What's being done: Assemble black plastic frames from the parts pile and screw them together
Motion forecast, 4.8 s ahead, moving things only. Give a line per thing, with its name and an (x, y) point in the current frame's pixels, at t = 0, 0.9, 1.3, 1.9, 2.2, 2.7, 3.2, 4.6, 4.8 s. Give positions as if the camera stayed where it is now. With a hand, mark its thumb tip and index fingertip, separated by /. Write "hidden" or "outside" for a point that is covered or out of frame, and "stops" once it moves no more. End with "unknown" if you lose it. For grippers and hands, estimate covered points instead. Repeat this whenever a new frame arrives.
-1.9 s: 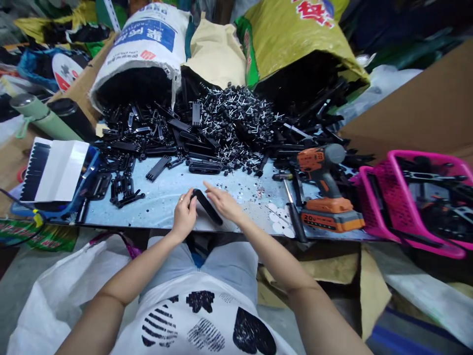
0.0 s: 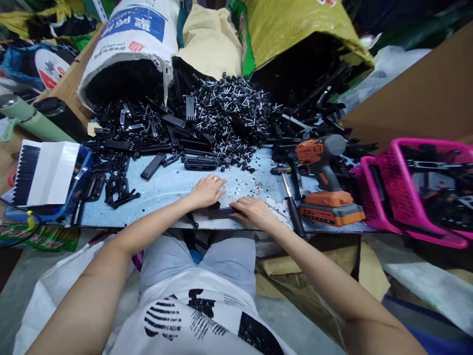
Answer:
black plastic channel plate: (207, 206) (200, 206) (201, 205) (204, 210) (206, 207) (207, 286) (196, 196) (200, 175) (200, 175)
long black plastic arm: (229, 212) (225, 214) (225, 214) (227, 215) (230, 211) (229, 286) (202, 198) hidden hidden
black plastic channel plate: hidden hidden hidden hidden hidden hidden hidden (211, 195) (220, 201)
left hand: (223, 191)/(224, 183) (177, 187)/(179, 195) (185, 195)/(184, 199) (214, 225)/(211, 201) (209, 220)/(207, 201) (188, 277)/(204, 269) (207, 204)/(207, 188) (186, 202)/(190, 196) (195, 200)/(200, 197)
right hand: (230, 216)/(230, 209) (220, 204)/(219, 205) (221, 209)/(216, 204) (224, 216)/(217, 203) (227, 215)/(233, 204) (240, 280)/(217, 266) unknown

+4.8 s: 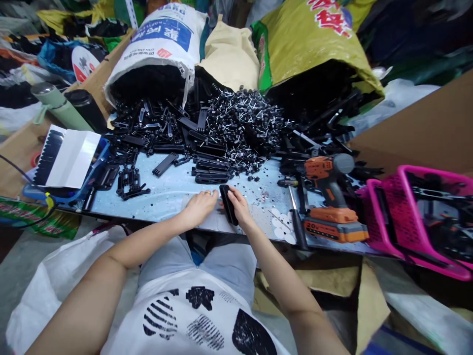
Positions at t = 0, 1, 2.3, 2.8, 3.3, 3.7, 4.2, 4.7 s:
black plastic channel plate: (228, 204) (215, 192) (206, 190) (206, 207) (206, 204) (206, 207) (207, 210) (202, 207)
long black plastic arm: hidden hidden hidden hidden hidden hidden (275, 139) (237, 192)
short black plastic strut: (200, 199) (209, 195) (198, 181) (190, 211) (191, 209) (191, 215) hidden hidden
left hand: (205, 200)/(210, 198) (210, 196)/(213, 183) (200, 183)/(201, 175) (194, 209)/(188, 193) (200, 214)/(192, 195) (199, 213)/(197, 197) (205, 210)/(212, 204) (207, 212)/(210, 205)
right hand: (229, 193)/(225, 187) (216, 199)/(217, 180) (204, 191)/(206, 174) (267, 111)/(280, 105) (266, 126)/(275, 120) (254, 144)/(257, 143) (271, 149)/(278, 142) (236, 197)/(234, 191)

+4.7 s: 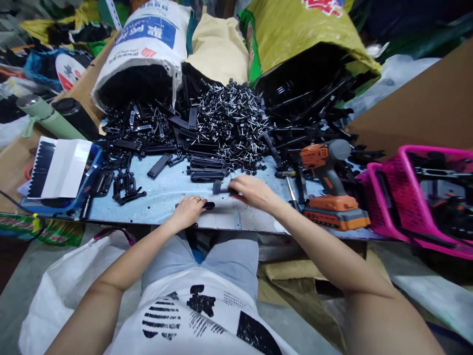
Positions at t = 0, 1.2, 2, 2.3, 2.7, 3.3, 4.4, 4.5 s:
black plastic channel plate: (200, 205) (208, 211) (205, 205) (205, 205) (205, 203) (211, 212) (192, 183) (192, 180)
long black plastic arm: (228, 188) (229, 216) (229, 216) (229, 216) (229, 216) (232, 222) (195, 186) (192, 181)
left hand: (204, 210)/(206, 202) (240, 182)/(240, 183) (191, 196)/(188, 199) (192, 196)/(187, 194) (191, 199)/(186, 197) (217, 219)/(206, 214) (205, 195)/(205, 181) (203, 185)/(202, 171)
right hand: (231, 193)/(229, 187) (245, 188)/(246, 186) (223, 200)/(226, 201) (216, 204)/(228, 202) (220, 208)/(227, 202) (237, 229)/(248, 222) (192, 153)/(192, 143) (189, 134)/(192, 129)

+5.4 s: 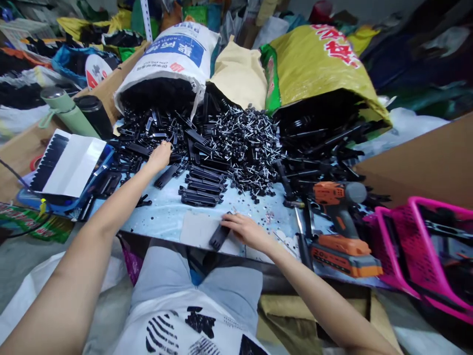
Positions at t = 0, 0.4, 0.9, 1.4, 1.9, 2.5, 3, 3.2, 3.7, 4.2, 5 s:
black plastic channel plate: (220, 235) (225, 217) (232, 224) (216, 224) (205, 223) (202, 223) (200, 227) (199, 228) (219, 229) (219, 229) (214, 230)
long black plastic arm: hidden hidden hidden hidden (265, 196) (230, 238) (226, 238) (225, 238) (240, 241) stops
short black plastic strut: hidden (210, 208) (218, 222) hidden hidden hidden hidden hidden (200, 240) stops
left hand: (173, 153)/(172, 150) (206, 211)/(211, 203) (219, 227)/(223, 213) unknown
right hand: (233, 230)/(222, 222) (227, 216)/(224, 204) (228, 228)/(223, 208) (239, 207)/(233, 193) (270, 197)/(265, 188) (234, 241)/(235, 236) (230, 243)/(234, 238) (231, 243)/(235, 238) (242, 242)/(245, 237) (254, 212)/(249, 207) (242, 236)/(239, 235)

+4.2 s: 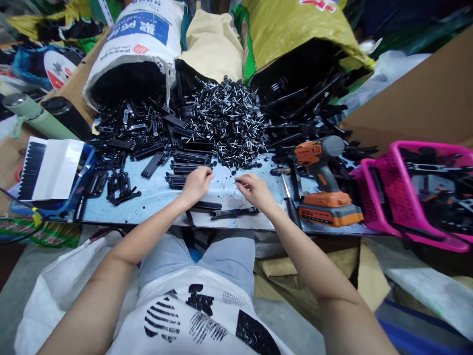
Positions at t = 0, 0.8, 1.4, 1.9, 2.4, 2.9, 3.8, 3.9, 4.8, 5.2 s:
black plastic channel plate: (205, 205) (202, 207) (200, 206) (202, 205) (202, 208) (204, 206) (203, 286) (207, 278) (178, 195) (178, 195)
long black plastic arm: (234, 213) (234, 213) (234, 213) (234, 213) (234, 213) (226, 211) (222, 284) (220, 284) (186, 195) hidden
black plastic channel plate: hidden hidden hidden hidden hidden hidden hidden hidden (185, 133) (214, 127)
left hand: (212, 176)/(212, 176) (184, 200)/(184, 197) (181, 194)/(180, 195) (186, 200)/(184, 199) (185, 202)/(180, 197) (209, 229)/(212, 205) (178, 270)/(198, 269) (182, 285)/(206, 258) (159, 157)/(158, 149) (144, 145)/(143, 141)
right hand: (237, 184)/(233, 180) (226, 207)/(224, 207) (222, 204)/(221, 205) (221, 203)/(219, 203) (221, 208)/(218, 206) (225, 217)/(221, 202) (222, 268)/(203, 260) (221, 252)/(199, 231) (197, 141)/(196, 141) (211, 120)/(208, 128)

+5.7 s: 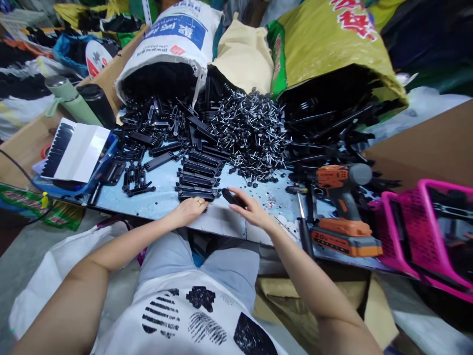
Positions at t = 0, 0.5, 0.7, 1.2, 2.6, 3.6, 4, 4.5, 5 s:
black plastic channel plate: (234, 198) (223, 214) (227, 210) (219, 215) (201, 210) (199, 213) (213, 216) stops
long black plastic arm: hidden hidden hidden hidden (242, 222) (228, 222) (245, 227) stops
short black plastic strut: hidden (210, 209) (213, 208) (205, 219) hidden hidden (201, 228) stops
left hand: (202, 211)/(209, 208) (212, 210)/(215, 197) (215, 211)/(219, 199) (200, 210)/(197, 197) (212, 214)/(213, 209) (220, 228)/(216, 215) (240, 174)/(241, 175) (234, 175)/(233, 178) (241, 177)/(245, 178)
right hand: (232, 206)/(229, 189) (222, 211)/(217, 196) (221, 218)/(218, 199) (227, 195)/(222, 183) (237, 218)/(245, 217) (231, 225)/(233, 222) (260, 191)/(261, 187) (241, 204)/(238, 205) (233, 218)/(229, 216)

